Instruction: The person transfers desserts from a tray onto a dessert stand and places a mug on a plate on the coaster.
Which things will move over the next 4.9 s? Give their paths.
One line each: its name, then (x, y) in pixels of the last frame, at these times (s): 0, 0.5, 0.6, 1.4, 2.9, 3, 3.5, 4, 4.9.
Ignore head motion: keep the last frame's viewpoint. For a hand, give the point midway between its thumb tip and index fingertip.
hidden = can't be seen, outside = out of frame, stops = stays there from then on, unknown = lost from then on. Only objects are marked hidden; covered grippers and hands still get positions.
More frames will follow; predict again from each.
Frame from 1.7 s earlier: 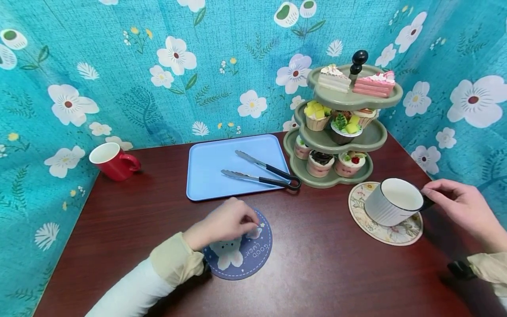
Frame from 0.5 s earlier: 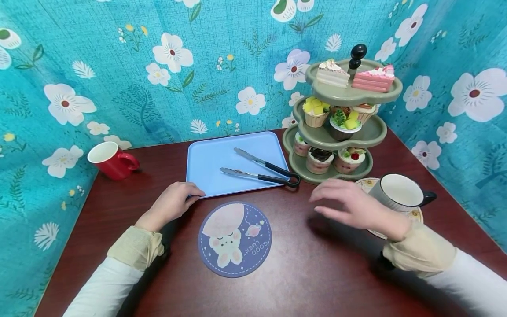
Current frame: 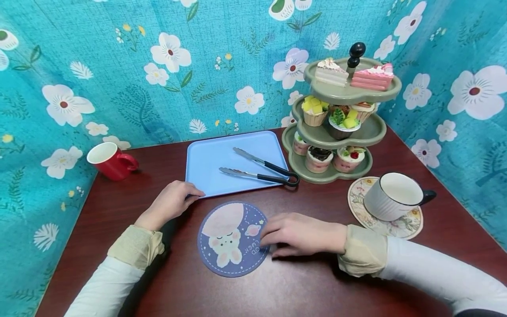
round purple bunny coaster: (234, 239) (234, 239) (234, 239) (234, 238) (307, 222) (310, 221) (316, 219) stops
right hand: (271, 251) (266, 253) (266, 253) (269, 253) (343, 210) (345, 209) (351, 206) (353, 208) (357, 211)

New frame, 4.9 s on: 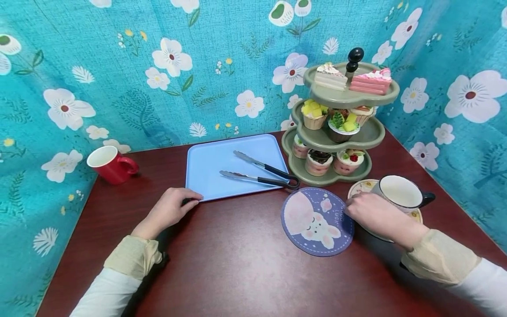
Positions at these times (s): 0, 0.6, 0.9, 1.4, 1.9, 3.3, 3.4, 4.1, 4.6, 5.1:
red mug with white interior: (110, 165) (110, 165) (108, 164) (108, 164) (109, 164) (118, 166) (119, 166) (141, 164) (170, 163) (196, 166)
left hand: (202, 199) (103, 169) (103, 163) (110, 161) (110, 159) (122, 157) (124, 157) (147, 154) (176, 154) (203, 157)
right hand: (356, 214) (357, 214) (358, 214) (358, 215) (358, 214) (356, 215) (356, 215) (355, 215) (349, 215) (310, 204)

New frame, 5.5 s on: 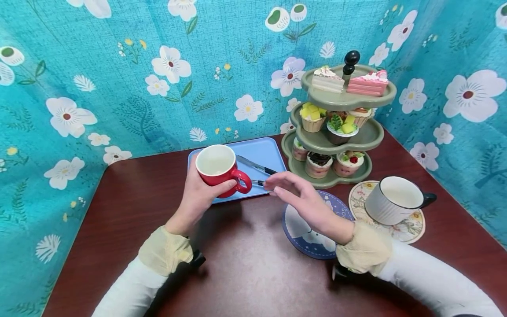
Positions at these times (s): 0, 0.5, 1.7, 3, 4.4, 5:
red mug with white interior: (219, 171) (232, 175) (237, 176) (272, 172) (324, 200) (323, 206)
left hand: (226, 164) (239, 170) (244, 171) (225, 181) (211, 203) (211, 203)
right hand: (275, 186) (260, 182) (263, 185) (309, 175) (358, 199) (354, 203)

